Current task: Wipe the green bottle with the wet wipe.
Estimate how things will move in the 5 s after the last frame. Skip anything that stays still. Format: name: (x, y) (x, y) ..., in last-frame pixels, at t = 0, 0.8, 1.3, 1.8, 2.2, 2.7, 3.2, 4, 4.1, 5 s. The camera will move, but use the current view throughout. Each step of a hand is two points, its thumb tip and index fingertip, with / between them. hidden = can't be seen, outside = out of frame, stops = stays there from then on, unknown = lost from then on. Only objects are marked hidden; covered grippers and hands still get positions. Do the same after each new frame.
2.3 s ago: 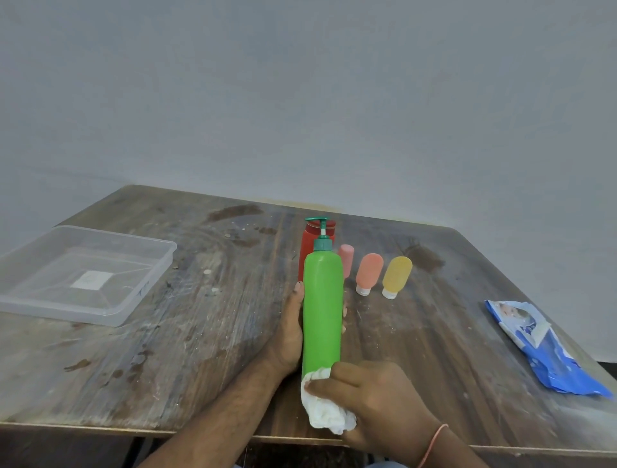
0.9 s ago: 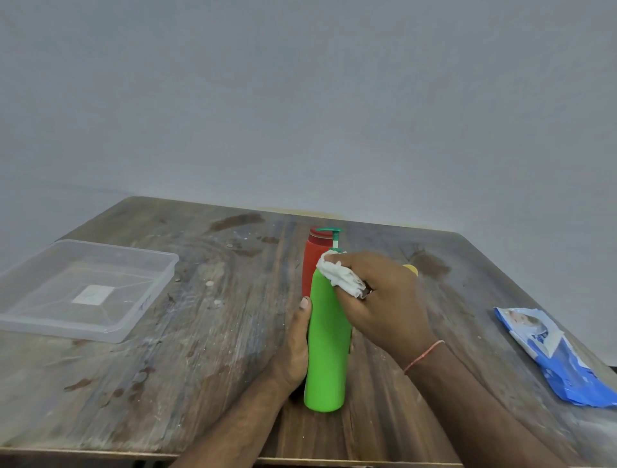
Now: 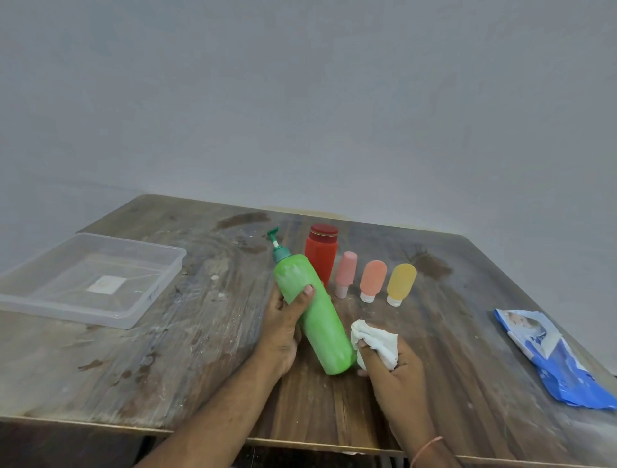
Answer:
green pump bottle: (310, 307) (297, 307) (296, 305) (296, 304) (301, 302) (308, 300) (310, 300) (308, 299) (309, 300) (305, 304)
crumpled white wet wipe: (376, 343) (359, 342) (346, 356) (340, 360) (330, 380) (313, 392) (322, 389) (324, 376) (331, 376) (336, 368)
left hand: (316, 283)/(306, 274) (268, 280)/(320, 292) (271, 278)/(323, 284) (273, 277)/(322, 284) (279, 280)/(324, 288) (294, 283)/(326, 295) (296, 286)/(320, 295) (295, 284)/(319, 294) (295, 284)/(322, 295) (285, 283)/(331, 287)
right hand: (363, 345)/(363, 329) (353, 351)/(342, 349) (333, 362)/(343, 376) (334, 364)/(335, 367) (322, 373)/(326, 362) (314, 391)/(317, 378) (314, 383)/(321, 376) (317, 366)/(323, 365) (321, 365)/(329, 365) (328, 363)/(337, 365)

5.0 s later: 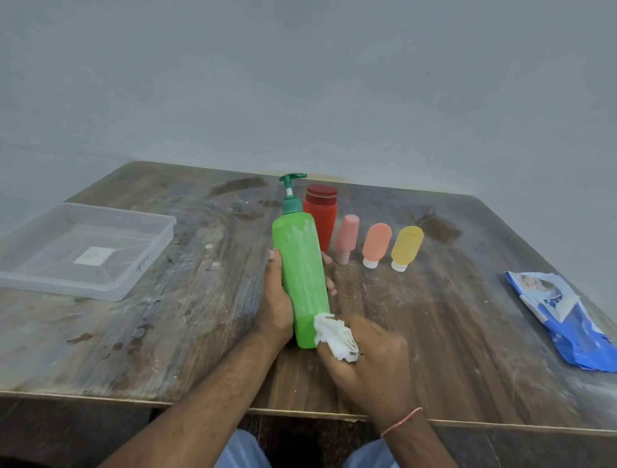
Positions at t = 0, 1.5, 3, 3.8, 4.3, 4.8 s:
green pump bottle: (301, 271) (304, 276) (311, 280) stops
crumpled white wet wipe: (335, 337) (354, 313) (355, 302) (357, 288) (354, 275) (358, 274)
left hand: (279, 249)/(329, 253) (281, 253)/(333, 254) (297, 250)/(324, 258) (291, 251)/(322, 259) stops
right hand: (327, 333)/(336, 334) (342, 316)/(336, 312) (346, 304)/(337, 301) (349, 292)/(339, 286) (347, 278)/(338, 269) (349, 276)/(340, 271)

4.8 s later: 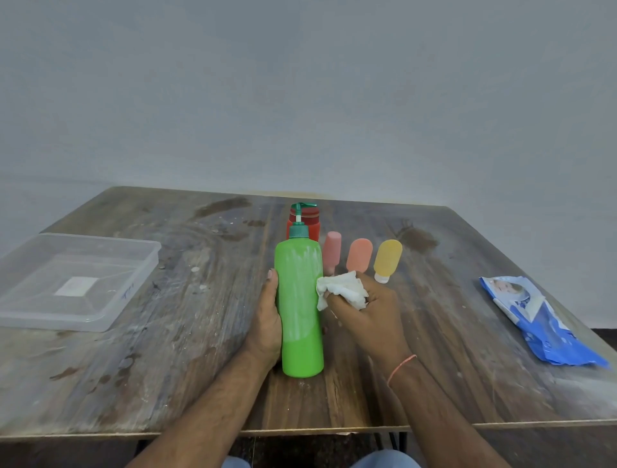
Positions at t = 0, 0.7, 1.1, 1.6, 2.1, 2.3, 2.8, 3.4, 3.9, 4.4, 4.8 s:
crumpled white wet wipe: (342, 290) (338, 269) (342, 270) (337, 255) (345, 253) (330, 252) (334, 267) (330, 278) (335, 304) (322, 332) (328, 339)
right hand: (334, 292)/(326, 287) (333, 273)/(323, 270) (335, 274)/(326, 270) (332, 259)/(325, 260) (335, 255)/(334, 257) (324, 254)/(319, 250) (327, 268)/(325, 260) (325, 278)/(323, 268) (328, 303)/(328, 296) (312, 339)/(312, 318) (319, 336)/(322, 329)

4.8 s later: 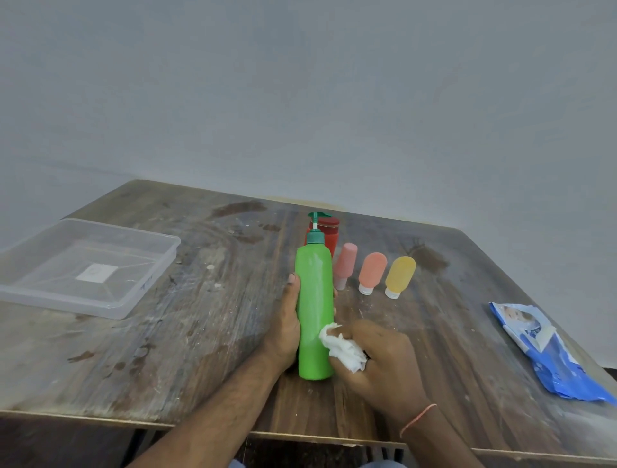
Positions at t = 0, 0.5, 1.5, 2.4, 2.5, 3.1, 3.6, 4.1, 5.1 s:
crumpled white wet wipe: (342, 348) (324, 348) (318, 334) (320, 312) (326, 316) (321, 300) (320, 308) (331, 288) (325, 258)
right hand: (334, 344)/(337, 338) (319, 346)/(318, 330) (311, 332)/(316, 321) (313, 309)/(318, 301) (318, 312)/(324, 303) (314, 297)/(319, 288) (311, 301)/(315, 290) (325, 285)/(330, 275) (327, 256)/(321, 245)

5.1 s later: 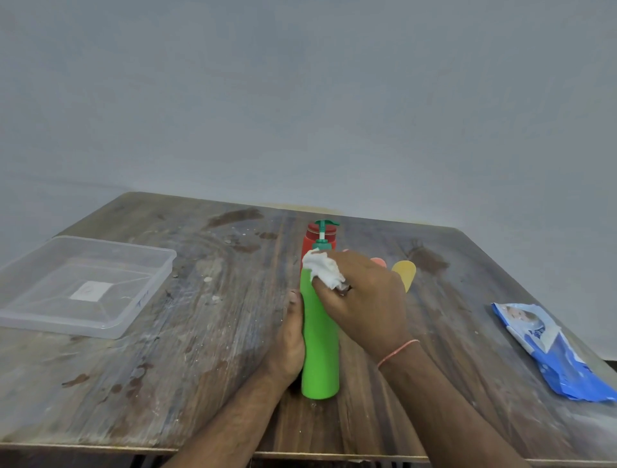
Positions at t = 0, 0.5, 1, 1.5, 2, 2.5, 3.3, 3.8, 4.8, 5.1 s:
green pump bottle: (320, 317) (321, 319) (317, 317) (317, 317) (322, 316) (333, 317) (332, 316) (326, 309) stops
crumpled white wet wipe: (323, 268) (360, 264) (337, 311) (332, 412) (330, 304) (345, 277) (359, 409) (349, 406) (327, 288) (351, 283)
left hand: (293, 293)/(333, 290) (306, 291)/(335, 303) (294, 290)/(332, 290) (292, 286)/(338, 303) (315, 290)/(343, 297) (321, 298)/(324, 270) (324, 299)/(323, 276) (315, 288)/(322, 274) (295, 288)/(325, 291) (302, 284)/(317, 284)
right hand: (324, 267)/(318, 255) (349, 262)/(339, 248) (340, 311)/(329, 295) (333, 419)/(315, 395) (330, 304)/(323, 283) (345, 277)/(336, 255) (353, 401)/(345, 385) (347, 400)/(337, 387) (335, 284)/(329, 269) (343, 285)/(351, 266)

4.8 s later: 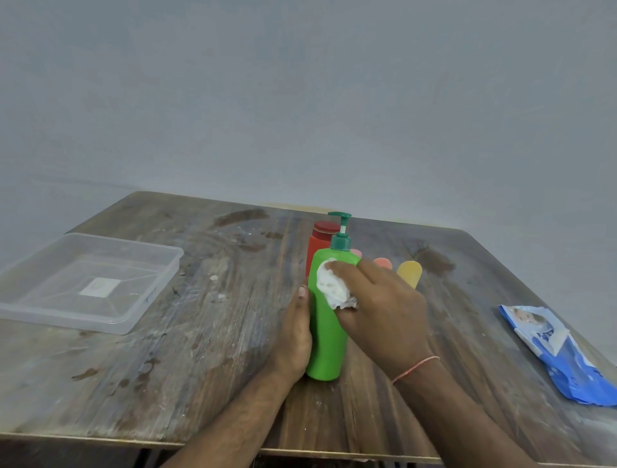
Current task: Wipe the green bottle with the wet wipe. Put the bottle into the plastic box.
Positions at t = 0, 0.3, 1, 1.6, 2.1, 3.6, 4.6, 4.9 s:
green pump bottle: (329, 307) (329, 307) (332, 308) (342, 319) (337, 323) (287, 251) stops
crumpled white wet wipe: (334, 286) (357, 281) (389, 375) (534, 389) (554, 406) stops
left hand: (301, 286)/(331, 290) (309, 282)/(323, 283) (310, 292)/(320, 280) (311, 304)/(327, 287) (318, 359)/(308, 311) (282, 297)/(272, 278) (318, 377)/(308, 334) (320, 385)/(308, 335)
right hand: (341, 282)/(336, 267) (349, 283)/(357, 264) (391, 389)/(378, 361) (559, 425)/(533, 367) (409, 410)/(406, 358) (301, 366)/(296, 329) (366, 375)/(368, 334) (366, 381)/(366, 340)

